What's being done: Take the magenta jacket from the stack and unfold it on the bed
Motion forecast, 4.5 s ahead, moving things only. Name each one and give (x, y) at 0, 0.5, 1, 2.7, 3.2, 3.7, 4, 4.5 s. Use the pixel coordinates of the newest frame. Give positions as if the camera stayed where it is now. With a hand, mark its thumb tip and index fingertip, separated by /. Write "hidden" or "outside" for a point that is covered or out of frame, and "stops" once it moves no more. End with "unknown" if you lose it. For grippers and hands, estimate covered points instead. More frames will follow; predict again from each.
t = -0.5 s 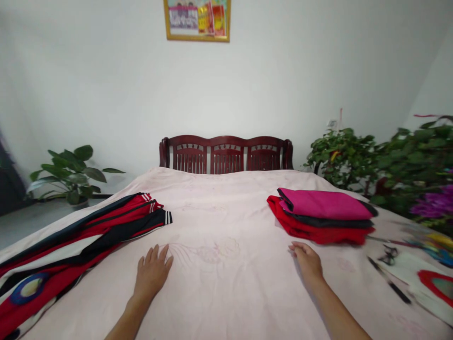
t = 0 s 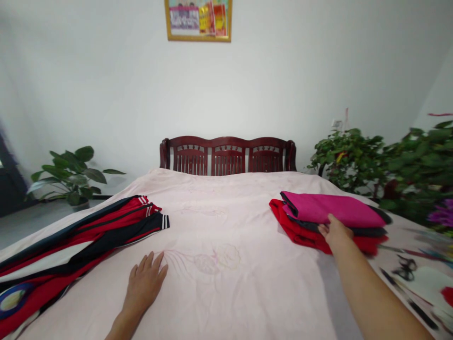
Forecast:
magenta and black jacket: (334, 210) (332, 209) (281, 264) hidden (254, 262) (221, 285) (227, 281) (225, 279)
left hand: (162, 266)/(161, 253) (162, 266)/(161, 254) (161, 266)/(161, 254) (162, 265)/(162, 254) (162, 265)/(162, 254) (151, 256)/(161, 250) (158, 259)/(164, 252) (152, 269)/(157, 255)
right hand: (325, 215)/(331, 218) (314, 207)/(322, 206) (223, 276)/(223, 272) unknown

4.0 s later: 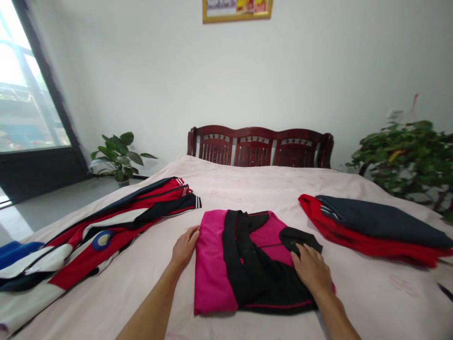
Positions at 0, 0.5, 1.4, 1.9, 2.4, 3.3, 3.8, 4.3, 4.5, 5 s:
magenta and black jacket: (253, 262) (251, 260) (251, 260) (251, 260) (251, 260) (252, 266) (222, 261) (224, 262) (236, 259) (240, 258)
red, navy and white jacket: (113, 228) (113, 228) (113, 220) (131, 211) (125, 214) stops
left hand: (197, 231)/(200, 228) (191, 239)/(194, 229) (161, 200)/(158, 194) (176, 204)/(175, 190) (144, 228)/(153, 217) (231, 258)/(244, 251) (142, 238)/(139, 235) (168, 232)/(166, 219) (180, 220)/(179, 207) (214, 223)/(208, 222)
right hand: (295, 252)/(297, 245) (297, 251)/(303, 245) (296, 256)/(297, 246) (295, 254)/(297, 246) (295, 253)/(296, 244) (294, 253)/(295, 243) (297, 248)/(298, 241) (290, 232)/(294, 235) (301, 228)/(303, 231) (314, 237)/(318, 240)

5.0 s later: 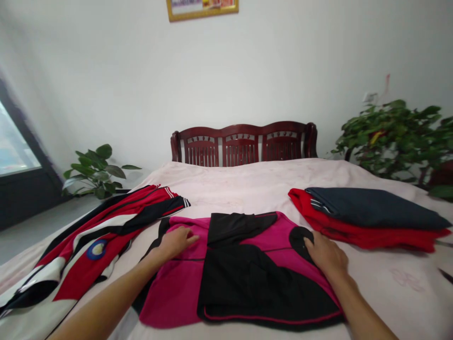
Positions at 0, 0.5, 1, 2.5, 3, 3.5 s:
magenta and black jacket: (234, 268) (234, 268) (235, 266) (235, 268) (234, 267) (237, 260)
left hand: (196, 236)/(191, 236) (217, 216)/(216, 221) (213, 212)/(213, 211) unknown
right hand: (308, 236)/(312, 237) (309, 237)/(311, 237) (309, 237)/(311, 236) (293, 238)/(305, 241) (299, 249)/(299, 248) (292, 202)/(291, 202)

